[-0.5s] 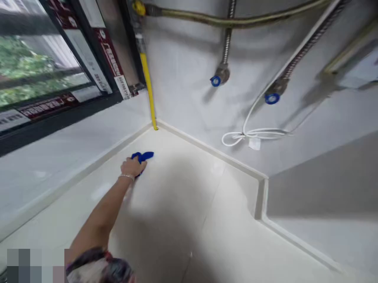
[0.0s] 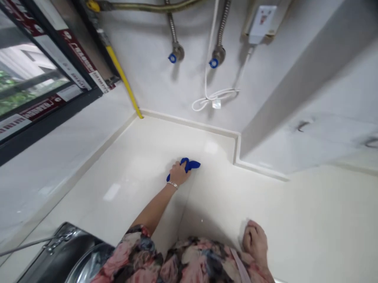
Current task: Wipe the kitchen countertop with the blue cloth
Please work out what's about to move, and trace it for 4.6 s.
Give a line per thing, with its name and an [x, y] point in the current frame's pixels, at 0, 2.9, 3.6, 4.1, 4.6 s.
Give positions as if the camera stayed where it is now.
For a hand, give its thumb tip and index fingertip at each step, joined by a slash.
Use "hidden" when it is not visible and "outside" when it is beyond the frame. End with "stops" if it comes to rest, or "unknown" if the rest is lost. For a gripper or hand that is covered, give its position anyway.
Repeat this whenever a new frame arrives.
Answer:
blue cloth: [185, 166] [186, 133] [224, 163] [164, 143] [139, 150]
left hand: [189, 171]/[185, 162] [190, 134]/[190, 131] [228, 167]/[228, 161] [167, 142]/[162, 138] [144, 148]/[137, 148]

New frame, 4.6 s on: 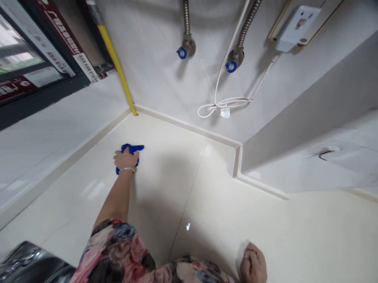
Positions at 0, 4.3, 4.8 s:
blue cloth: [131, 153] [140, 124] [169, 137]
left hand: [137, 151]/[129, 149] [144, 122]/[140, 121] [172, 137]/[171, 132]

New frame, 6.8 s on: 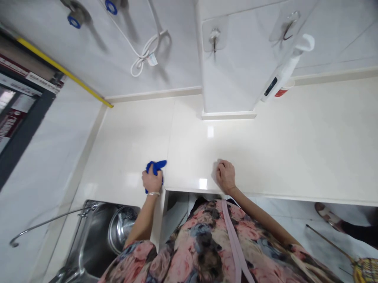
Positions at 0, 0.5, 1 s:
blue cloth: [155, 170] [225, 169] [172, 164]
left hand: [158, 170]/[150, 165] [231, 177]/[231, 164] [173, 166]/[171, 158]
right hand: [220, 170]/[217, 170] [247, 177]/[244, 173] [267, 185]/[266, 178]

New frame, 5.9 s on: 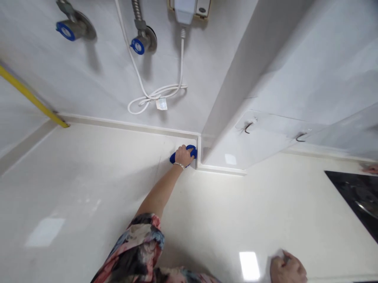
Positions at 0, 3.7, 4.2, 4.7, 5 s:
blue cloth: [188, 153] [193, 149] [192, 147] [190, 162] [189, 171]
left hand: [192, 155]/[191, 149] [195, 145]/[199, 141] [193, 141]/[198, 136] [191, 158]/[198, 150] [191, 167]/[198, 158]

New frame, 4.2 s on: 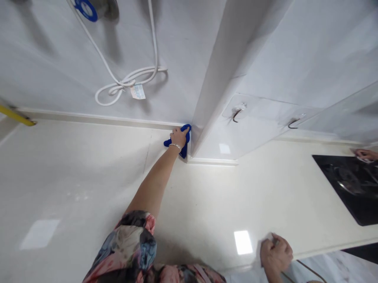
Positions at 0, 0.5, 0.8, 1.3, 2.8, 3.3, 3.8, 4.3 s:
blue cloth: [182, 140] [180, 156] [180, 165] [181, 171] [198, 171] [216, 171] [228, 174] [231, 172]
left hand: [182, 134]/[188, 128] [181, 152]/[188, 143] [181, 162]/[188, 152] [184, 170]/[189, 158] [202, 170]/[202, 160] [221, 172]/[225, 161] [234, 170]/[235, 165] [234, 168]/[236, 160]

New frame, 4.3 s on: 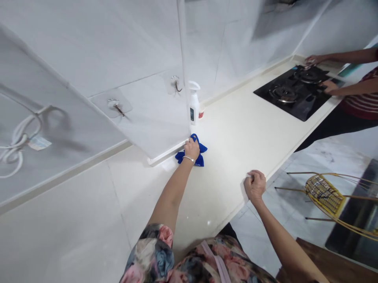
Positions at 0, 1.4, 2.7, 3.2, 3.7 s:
blue cloth: [195, 151] [163, 176] [166, 171] [162, 174] [156, 176]
left hand: [194, 146]/[194, 139] [167, 173]/[158, 164] [165, 165]/[151, 161] [159, 168]/[150, 160] [152, 170]/[149, 159]

